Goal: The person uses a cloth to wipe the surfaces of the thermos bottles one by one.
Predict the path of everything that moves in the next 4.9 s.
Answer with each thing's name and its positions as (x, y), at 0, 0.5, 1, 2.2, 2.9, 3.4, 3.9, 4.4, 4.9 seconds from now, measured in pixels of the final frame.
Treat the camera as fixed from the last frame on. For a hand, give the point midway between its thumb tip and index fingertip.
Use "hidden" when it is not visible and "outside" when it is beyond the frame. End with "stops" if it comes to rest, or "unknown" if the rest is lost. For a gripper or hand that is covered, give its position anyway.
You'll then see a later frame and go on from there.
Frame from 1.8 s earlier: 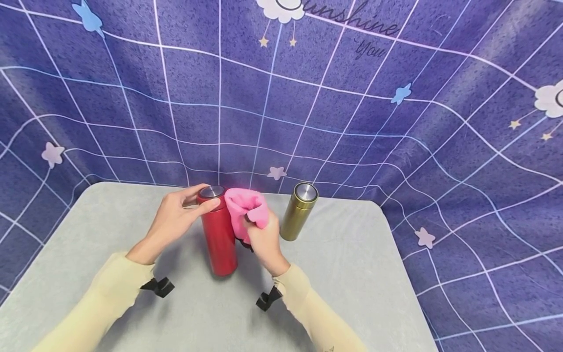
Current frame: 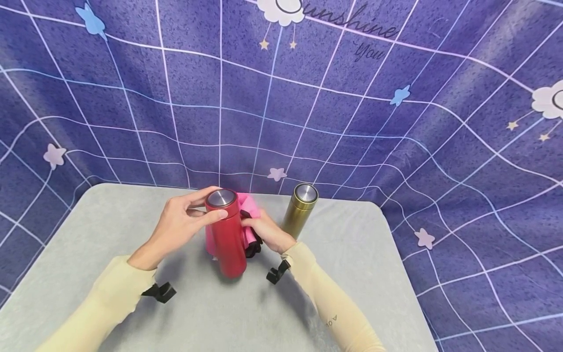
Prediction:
red thermos bottle: (228, 236) (227, 234) (227, 231) (226, 236) (227, 242) (227, 248) stops
pink cloth with black trim: (248, 217) (246, 235) (245, 244) (246, 248) (246, 240) (246, 241) (246, 239) (252, 231) (251, 230)
left hand: (217, 201) (214, 196) (212, 190) (213, 195) (214, 202) (213, 202) (213, 205) (213, 203) (216, 202)
right hand: (230, 223) (227, 230) (230, 233) (232, 229) (235, 223) (233, 230) (235, 229) (247, 229) (245, 232)

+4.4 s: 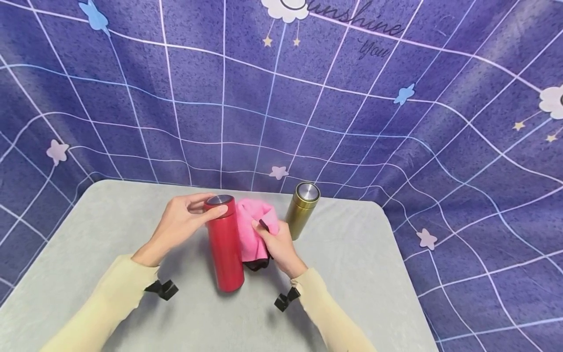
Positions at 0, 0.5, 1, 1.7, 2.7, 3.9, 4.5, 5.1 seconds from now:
red thermos bottle: (225, 244) (227, 245) (226, 248) (233, 277) (234, 280) (233, 296) (220, 224) (222, 226)
pink cloth with black trim: (253, 230) (253, 228) (239, 227) (220, 232) (225, 227) (232, 244) (232, 252) (234, 259)
left hand: (215, 201) (218, 199) (217, 203) (212, 199) (218, 206) (222, 212) stops
right hand: (249, 227) (246, 230) (231, 235) (213, 244) (208, 242) (208, 265) (207, 279) (210, 290)

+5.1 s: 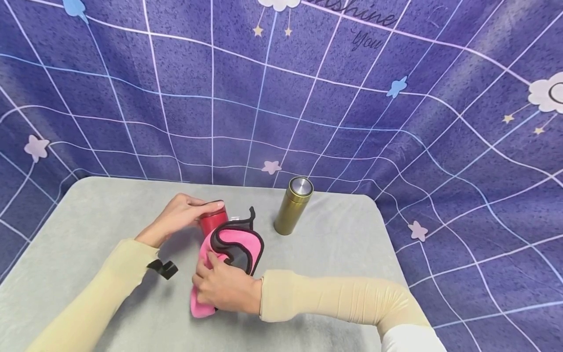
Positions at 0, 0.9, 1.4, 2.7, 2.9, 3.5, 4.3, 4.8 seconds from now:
red thermos bottle: (214, 223) (215, 228) (213, 227) (210, 216) (208, 216) (212, 230) (205, 213) (207, 214)
pink cloth with black trim: (227, 256) (231, 267) (228, 266) (211, 245) (214, 237) (237, 216) (239, 208) (233, 194)
left hand: (213, 209) (211, 205) (208, 205) (205, 202) (202, 198) (197, 193) (197, 194) (196, 200)
right hand: (202, 288) (208, 305) (206, 300) (204, 256) (210, 245) (234, 218) (239, 209) (233, 196)

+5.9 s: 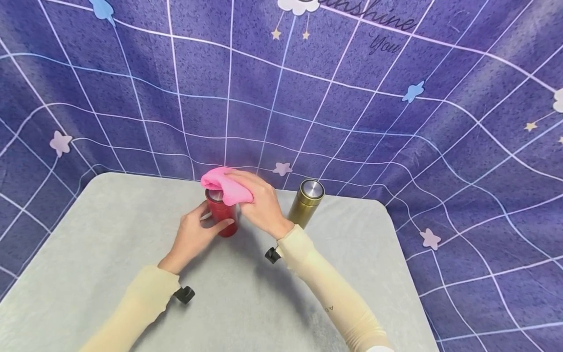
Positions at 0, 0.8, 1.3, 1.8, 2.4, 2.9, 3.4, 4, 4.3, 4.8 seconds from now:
red thermos bottle: (223, 214) (222, 214) (220, 214) hidden hidden hidden (226, 232) (224, 217) stops
pink cloth with black trim: (228, 186) (228, 188) (230, 190) (224, 200) (220, 203) (219, 196) (216, 190) (209, 188) (210, 186) (220, 187)
left hand: (220, 211) (220, 210) (218, 211) (211, 214) (204, 221) unknown
right hand: (230, 185) (231, 190) (231, 196) (227, 209) (206, 223) (205, 216) (205, 208) (207, 193) (211, 190) (222, 188)

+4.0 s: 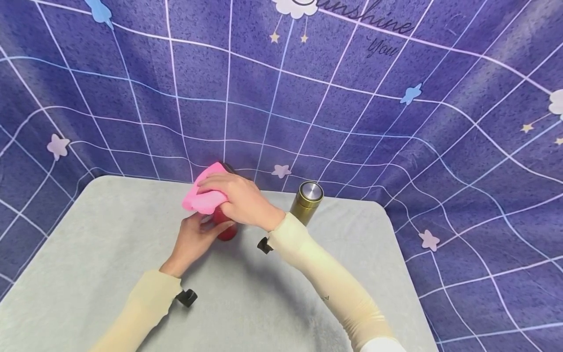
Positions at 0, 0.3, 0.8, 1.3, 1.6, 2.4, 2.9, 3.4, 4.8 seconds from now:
red thermos bottle: (223, 220) (223, 219) (221, 218) (221, 214) (214, 214) (188, 217) (186, 215) (184, 217) (200, 224)
pink cloth with black trim: (208, 191) (209, 189) (219, 190) (243, 196) (248, 206) (254, 223) (250, 227) (249, 225) (229, 253)
left hand: (220, 217) (221, 217) (220, 215) (217, 214) (211, 215) (184, 223) (180, 221) (180, 224) (198, 231)
right hand: (206, 196) (210, 193) (221, 190) (241, 196) (249, 203) (255, 223) (246, 231) (244, 228) (237, 237)

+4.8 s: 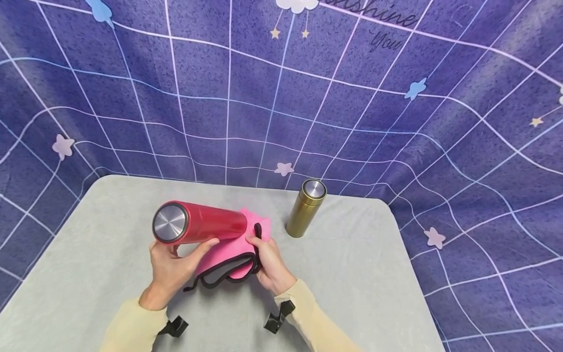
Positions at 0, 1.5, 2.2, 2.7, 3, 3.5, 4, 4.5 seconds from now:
pink cloth with black trim: (232, 251) (251, 229) (253, 231) (244, 253) (241, 251) (240, 255) (244, 258) (260, 260)
right hand: (239, 235) (248, 229) (247, 234) (245, 237) (243, 239) (242, 243) (247, 247) (263, 252)

